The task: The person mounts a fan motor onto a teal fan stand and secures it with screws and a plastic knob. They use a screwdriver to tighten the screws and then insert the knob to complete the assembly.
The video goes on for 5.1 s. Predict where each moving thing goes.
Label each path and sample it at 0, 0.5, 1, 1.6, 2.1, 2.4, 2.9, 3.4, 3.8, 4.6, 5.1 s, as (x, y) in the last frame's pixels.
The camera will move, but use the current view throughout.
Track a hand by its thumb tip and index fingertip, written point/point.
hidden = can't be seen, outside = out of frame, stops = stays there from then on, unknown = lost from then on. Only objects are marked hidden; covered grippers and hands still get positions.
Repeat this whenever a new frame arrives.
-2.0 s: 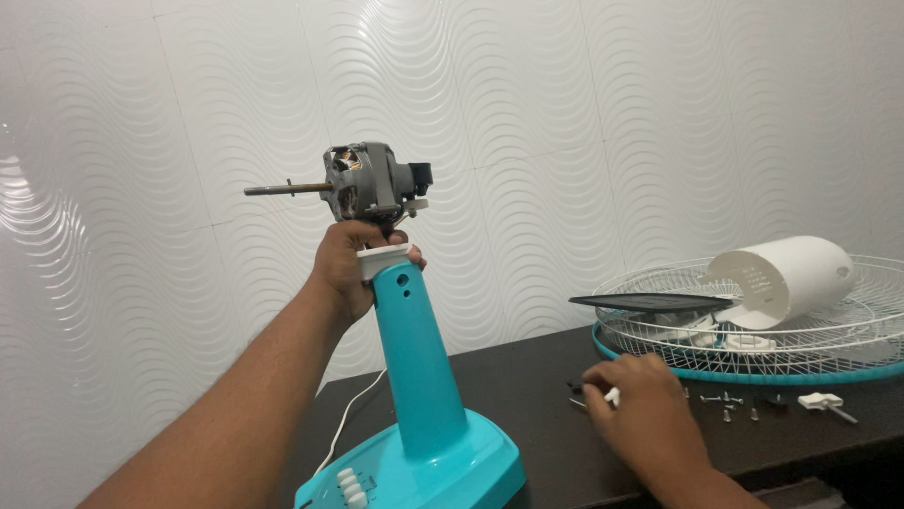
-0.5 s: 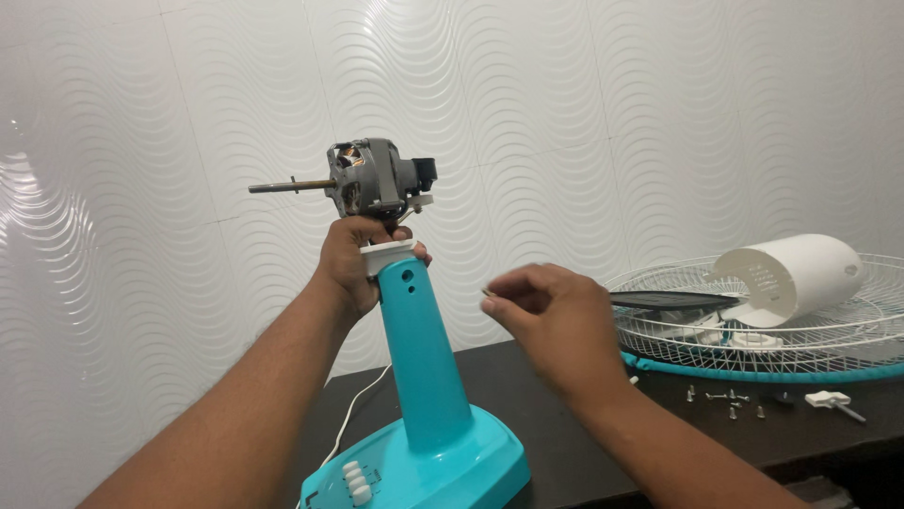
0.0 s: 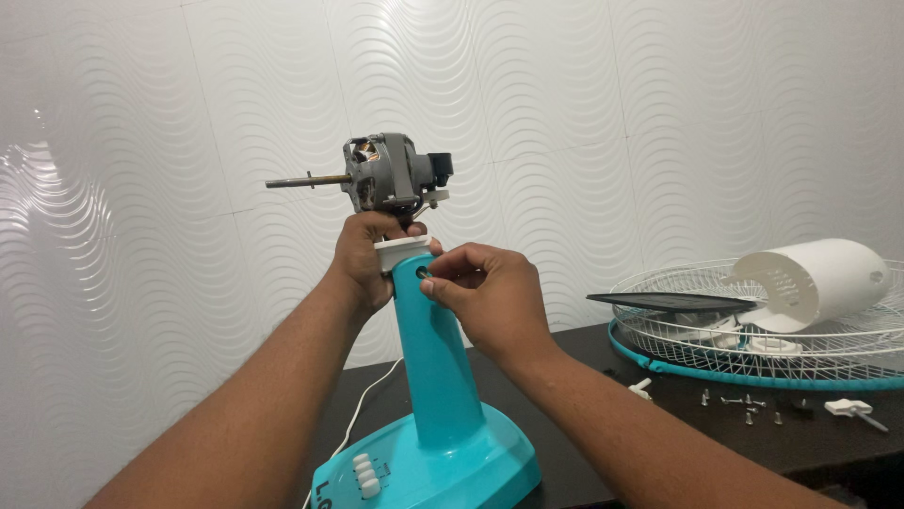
grey fan motor with shaft: (388, 175) (386, 173) (393, 174) (393, 172) (391, 167) (395, 166) (399, 173) (406, 173) (374, 189) (394, 191) (413, 181)
teal fan stand: (441, 404) (441, 404) (444, 410) (445, 408) (443, 408) (446, 411) (444, 414) (446, 421) (448, 423) (412, 393) (420, 398)
left hand: (399, 232)/(406, 221) (396, 231)/(404, 220) (397, 231)/(418, 214) (395, 233)/(416, 212) (394, 228)/(414, 213) (399, 228)/(414, 214) (408, 236)/(420, 217) (440, 229)/(376, 230) (442, 247)/(369, 251) (419, 252)/(412, 254) (426, 235)/(433, 236)
right hand: (427, 286)/(432, 274) (413, 267)/(451, 255) (426, 270)/(423, 291) (424, 263)/(423, 287) (425, 275)/(425, 286) (430, 271)/(427, 285) (432, 269)/(427, 293) (422, 267)/(437, 286) (436, 274)/(429, 261) (404, 396)/(435, 294) (386, 410)/(446, 332)

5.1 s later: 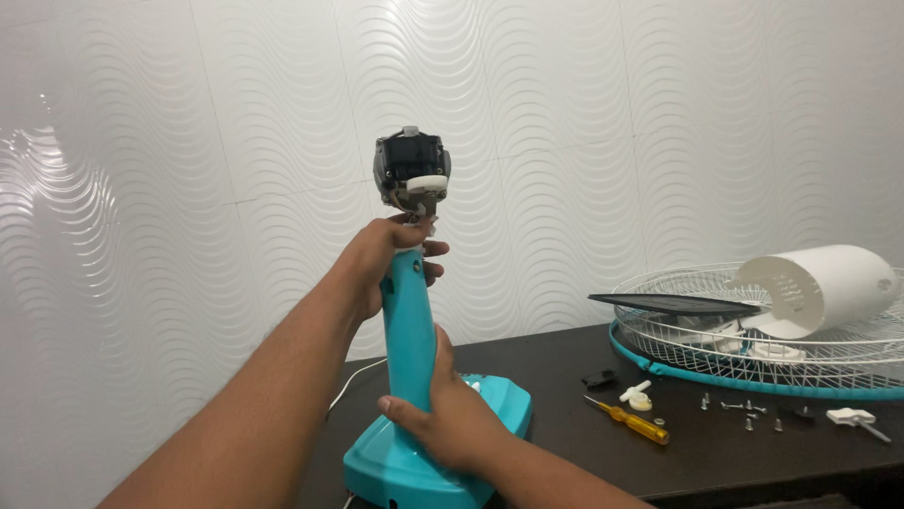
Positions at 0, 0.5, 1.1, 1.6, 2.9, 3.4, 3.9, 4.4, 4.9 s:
small metal nut: (660, 421) (660, 421) hidden hidden hidden hidden hidden (421, 265) hidden
left hand: (426, 226)/(432, 227) (437, 213)/(431, 235) (427, 209)/(430, 227) stops
right hand: (383, 402)/(445, 324) (378, 395)/(448, 327) (593, 380)/(589, 372) (659, 404)/(639, 399) (680, 395)/(658, 385) (671, 406)/(639, 409) (615, 367)/(603, 356) (424, 266)/(426, 258) (419, 265)/(418, 260)

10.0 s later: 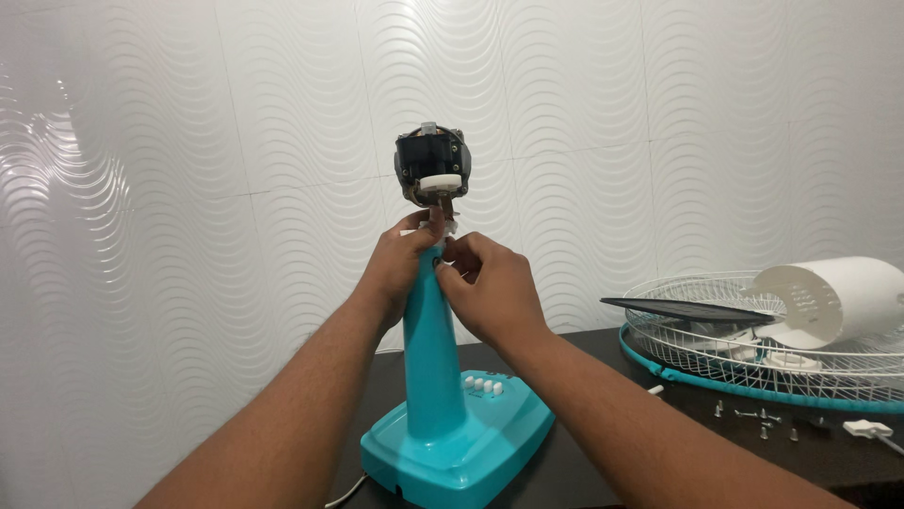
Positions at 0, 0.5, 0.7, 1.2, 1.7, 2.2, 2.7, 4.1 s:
grey fan motor with shaft: (432, 167) (433, 165) (434, 166) (432, 165) (438, 164) (415, 160) stops

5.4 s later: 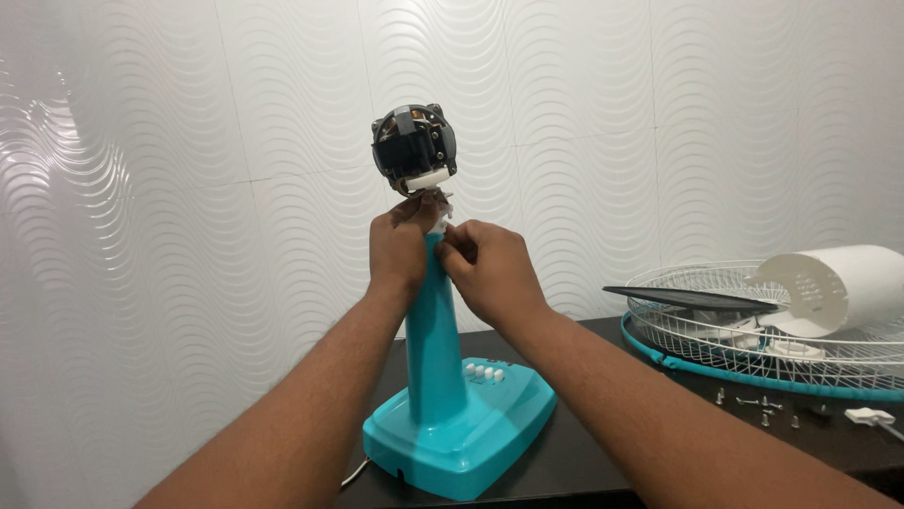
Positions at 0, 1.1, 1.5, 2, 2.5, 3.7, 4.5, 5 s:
grey fan motor with shaft: (414, 150) (411, 149) (414, 149) (410, 149) (413, 149) (430, 151) (379, 180) (390, 166)
left hand: (427, 196)/(444, 203) (427, 196)/(442, 200) (427, 195)/(442, 199) (426, 196)/(442, 200) (428, 195)/(442, 199) (442, 212)/(440, 214) (445, 204)/(444, 219) (453, 213)/(441, 227)
right hand: (441, 248)/(446, 249) (441, 241)/(450, 258) (442, 235)/(440, 251) (442, 247)/(444, 253) (440, 233)/(440, 256) (414, 402)/(448, 334) (498, 387)/(449, 349) (429, 395)/(495, 304)

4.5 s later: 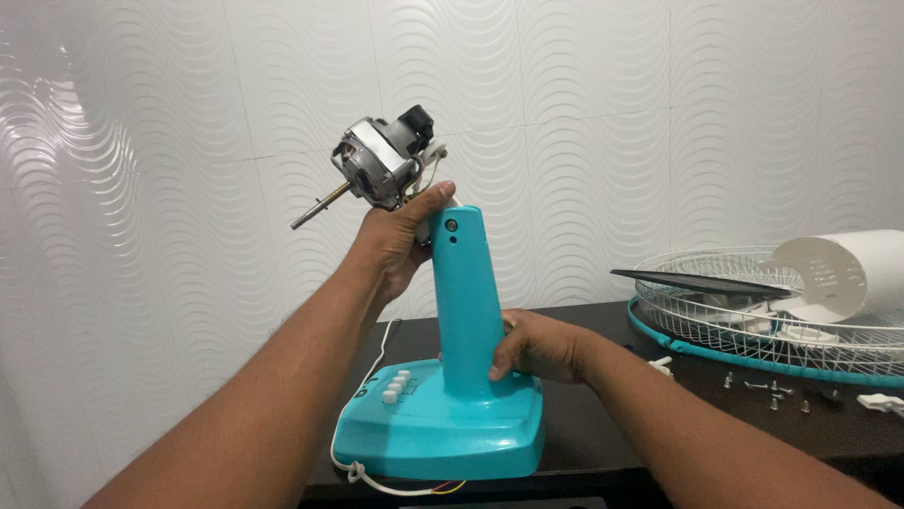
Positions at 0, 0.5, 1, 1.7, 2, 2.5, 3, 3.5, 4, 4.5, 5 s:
grey fan motor with shaft: (384, 161) (396, 147) (414, 136) (423, 139) (426, 143) (436, 142) stops
teal fan stand: (460, 376) (454, 369) (472, 379) (474, 372) stops
yellow screwdriver: (663, 404) (663, 404) (644, 398) (619, 389) (607, 381) (531, 233) (532, 224) (525, 232) (523, 229) (503, 234) (491, 224)
left hand: (451, 187)/(451, 203) (459, 196)/(447, 211) (472, 202)/(457, 209) (473, 211)/(461, 212) (482, 210)/(464, 217) (482, 211)/(467, 217) (480, 211)/(468, 220) (479, 210)/(465, 219) (480, 214)/(461, 223) (480, 216)/(461, 223) (478, 210)/(455, 215)
right hand: (501, 373)/(453, 335) (432, 380)/(501, 291) (489, 369)/(517, 303) (633, 405)/(630, 383) (607, 384)/(625, 383) (517, 241)/(521, 228) (524, 239)/(517, 223) (508, 238)/(520, 233) (502, 229)/(523, 245) (513, 228)/(527, 250) (503, 224)/(522, 237)

